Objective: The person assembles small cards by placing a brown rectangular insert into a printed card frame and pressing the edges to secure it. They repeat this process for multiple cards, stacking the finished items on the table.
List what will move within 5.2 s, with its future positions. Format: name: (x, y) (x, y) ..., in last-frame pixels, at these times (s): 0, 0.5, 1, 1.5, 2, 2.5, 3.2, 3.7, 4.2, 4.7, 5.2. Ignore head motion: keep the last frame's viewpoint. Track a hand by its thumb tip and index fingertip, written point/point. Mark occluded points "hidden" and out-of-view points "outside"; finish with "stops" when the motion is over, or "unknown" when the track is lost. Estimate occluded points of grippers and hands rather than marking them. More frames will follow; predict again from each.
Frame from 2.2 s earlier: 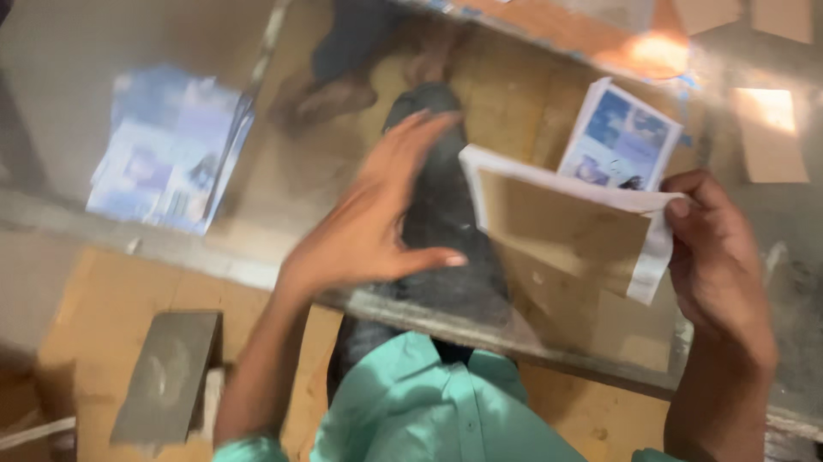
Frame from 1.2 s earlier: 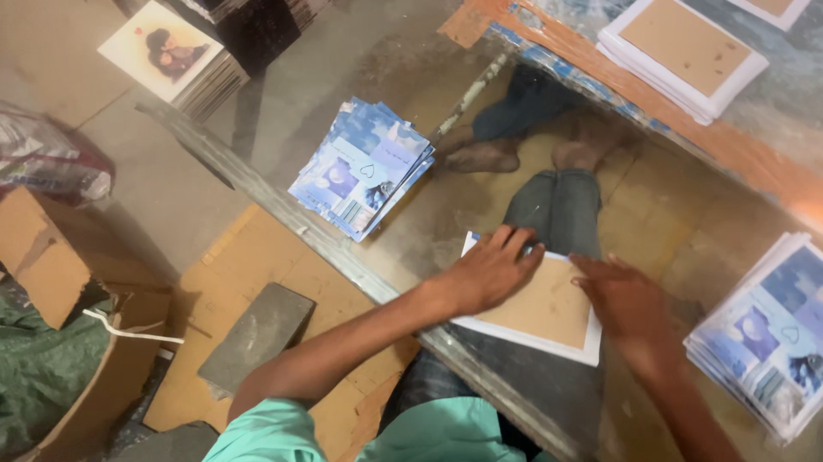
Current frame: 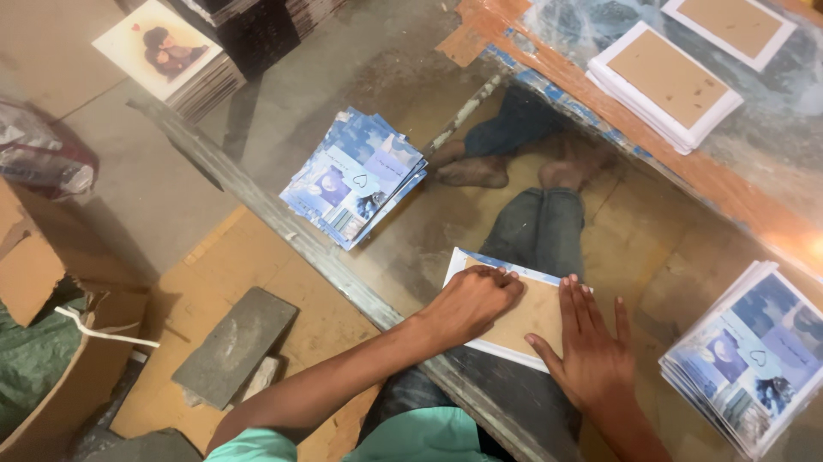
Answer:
brown board card with blue printed paper border: (517, 312) (510, 309) (495, 292) (516, 268) (526, 277) (494, 289) (509, 366) (508, 309) (514, 304) (520, 299) (519, 296)
left hand: (501, 299)/(509, 286) (494, 329)/(473, 257) (460, 298)/(434, 235) (525, 289)/(514, 218) (527, 273)/(507, 218) (524, 251)/(500, 241) (492, 330)/(542, 277) (480, 283)/(498, 266) (485, 285)/(484, 267) (495, 286)/(525, 256) (513, 287)/(526, 265)
right hand: (529, 334)/(568, 281) (540, 343)/(591, 294) (506, 307)/(549, 254) (494, 300)/(532, 239) (546, 281)/(584, 247) (502, 299)/(597, 253) (549, 378)/(553, 351) (537, 299)/(548, 268) (540, 297)/(549, 266) (548, 296)/(550, 266) (526, 300)/(535, 269)

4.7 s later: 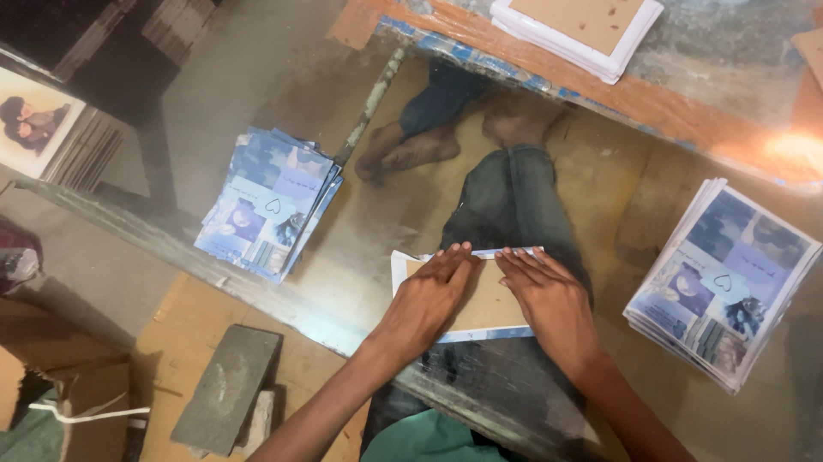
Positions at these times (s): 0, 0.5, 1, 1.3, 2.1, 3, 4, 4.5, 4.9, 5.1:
brown board card with blue printed paper border: (476, 295) (476, 290) (477, 293) (469, 292) (478, 301) (470, 337) (460, 327) (471, 341) (467, 331) (471, 334)
left hand: (449, 287)/(470, 250) (467, 284)/(474, 259) (480, 298)/(481, 261) (438, 323)/(391, 262) (452, 278)/(431, 236) (440, 260)/(462, 277) (432, 269)/(450, 256) (439, 275)/(457, 263) (458, 307)/(472, 262) (462, 307)/(474, 278)
right hand: (503, 283)/(498, 252) (486, 290)/(487, 256) (489, 309)/(523, 245) (485, 309)/(527, 245) (455, 345)/(486, 269) (540, 268)/(510, 274) (518, 294)/(500, 259) (514, 291)/(517, 271) (494, 308)/(510, 267) (484, 340)/(484, 264)

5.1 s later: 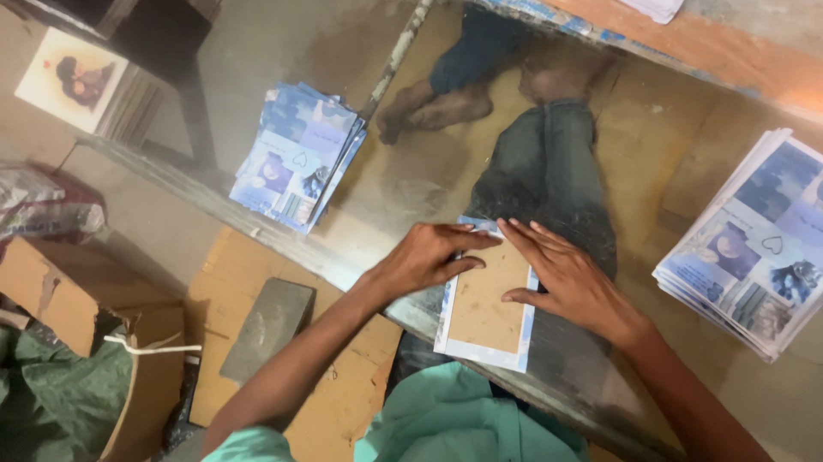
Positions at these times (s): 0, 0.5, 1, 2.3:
brown board card with blue printed paper border: (490, 294) (483, 291) (484, 294) (518, 290)
left hand: (482, 267)/(495, 239) (541, 170)/(577, 134) (597, 169)/(614, 131) (480, 242)/(500, 250)
right hand: (504, 300)/(506, 224) (499, 292)/(506, 254) (501, 293)/(563, 228) (576, 241)/(553, 239)

